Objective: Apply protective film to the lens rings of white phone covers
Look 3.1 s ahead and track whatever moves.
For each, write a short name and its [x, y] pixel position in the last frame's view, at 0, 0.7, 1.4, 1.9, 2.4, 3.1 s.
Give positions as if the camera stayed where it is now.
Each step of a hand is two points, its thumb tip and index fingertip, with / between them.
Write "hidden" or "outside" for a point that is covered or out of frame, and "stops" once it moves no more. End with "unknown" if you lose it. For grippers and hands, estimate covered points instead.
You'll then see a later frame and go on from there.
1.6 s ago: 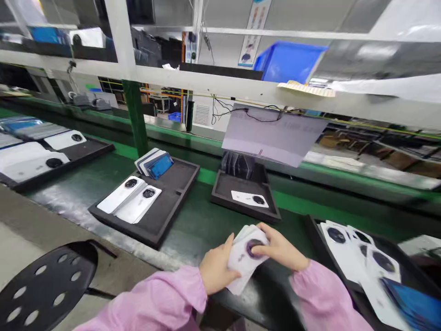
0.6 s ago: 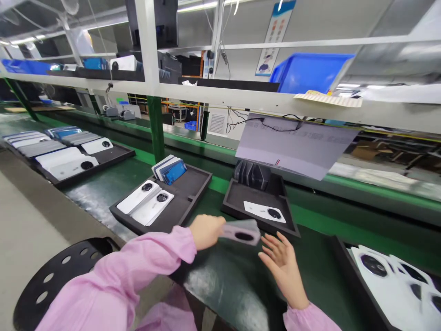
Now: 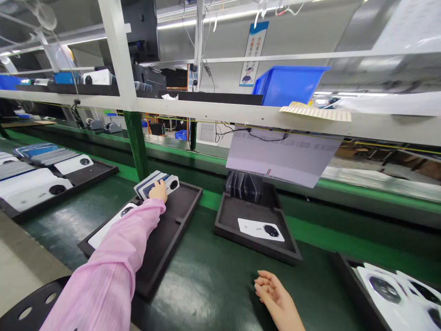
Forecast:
white phone cover: [261, 230] [261, 230] [264, 223] [289, 233] [289, 277] [289, 312]
left hand: [168, 191]/[164, 186] [175, 189]/[175, 184] [258, 216]/[256, 211] [283, 230]/[283, 223] [298, 281]/[291, 258] [292, 288]/[295, 283]
right hand: [258, 283]/[258, 274] [259, 283]/[256, 278] [266, 211]/[266, 209] [325, 220]/[311, 213] [326, 251]/[309, 237] [324, 277]/[310, 248]

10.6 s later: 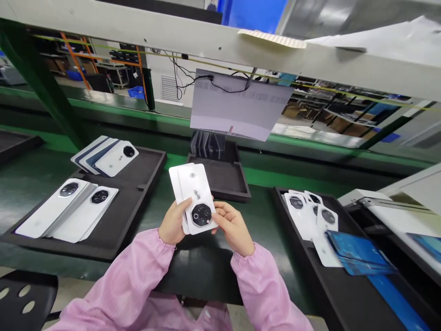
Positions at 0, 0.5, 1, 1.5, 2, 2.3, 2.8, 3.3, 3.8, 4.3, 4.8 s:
pair of white phone covers with blue backs: [193, 198] [200, 234] [197, 232] [196, 226] [199, 232] [200, 234] [200, 235] [192, 233] stops
left hand: [194, 196]/[203, 188] [172, 196]/[207, 207] [196, 241]/[218, 245] [195, 233]/[219, 242] [200, 241]/[219, 247] [203, 247]/[215, 246] [204, 240]/[215, 243] [197, 215]/[213, 234] [200, 219]/[214, 239] [198, 220]/[212, 235] [199, 223]/[214, 234]
right hand: [213, 213]/[210, 206] [223, 219]/[214, 208] [210, 208]/[209, 199] [209, 209]/[208, 201] [210, 208]/[208, 205] [212, 210]/[211, 210] [213, 210]/[212, 213] [207, 218]/[202, 223] [200, 231]/[200, 212] [210, 233]/[207, 211] [205, 234]/[205, 212]

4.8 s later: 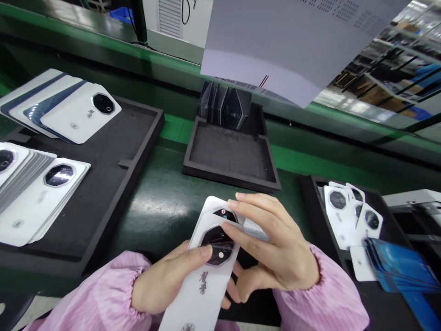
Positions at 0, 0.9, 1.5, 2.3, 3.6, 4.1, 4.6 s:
pair of white phone covers with blue backs: [203, 271] [204, 272] [211, 276] [220, 275] [225, 271] stops
left hand: [212, 243]/[237, 263] [205, 229]/[245, 281] [221, 263]/[246, 271] [228, 273]/[238, 251] [209, 266]/[232, 228] [210, 268]/[225, 226] [210, 268]/[217, 218]
right hand: [228, 281]/[226, 230] [242, 252]/[236, 212] [241, 224]/[230, 214] [249, 221]/[252, 225] [246, 215]/[244, 221] [269, 192]/[260, 200] [268, 198]/[263, 197]

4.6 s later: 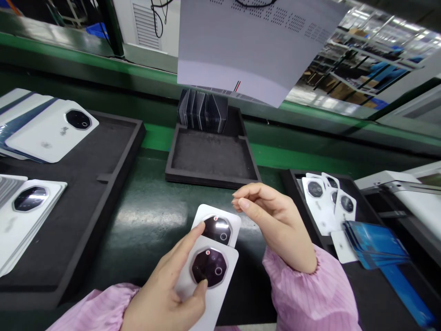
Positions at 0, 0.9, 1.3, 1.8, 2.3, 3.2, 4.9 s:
pair of white phone covers with blue backs: [207, 278] [204, 272] [206, 274] [201, 269] [201, 268] [198, 277] hidden
left hand: [196, 277]/[197, 225] [194, 270]/[208, 228] [194, 269]/[203, 223] [193, 264]/[200, 219] [191, 264]/[203, 222] [200, 295]/[169, 218] [215, 183]/[217, 162]
right hand: [240, 200]/[236, 199] [227, 220]/[216, 223] [227, 210]/[213, 210] [220, 209]/[209, 211] [219, 214]/[215, 221] outside/[257, 316] unknown

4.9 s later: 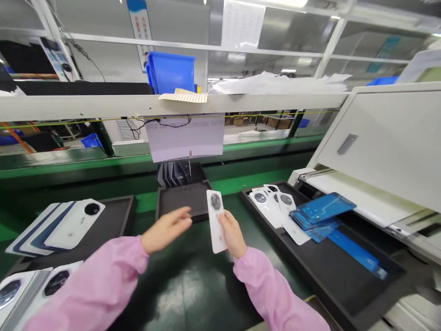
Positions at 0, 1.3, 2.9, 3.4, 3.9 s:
pair of white phone covers with blue backs: hidden [199, 187] [193, 164] stops
bunch of white phone covers with blue backs: [319, 217] [319, 217] [312, 213] [291, 232] [262, 258]
left hand: [184, 219]/[186, 208] [205, 171]/[203, 171] unknown

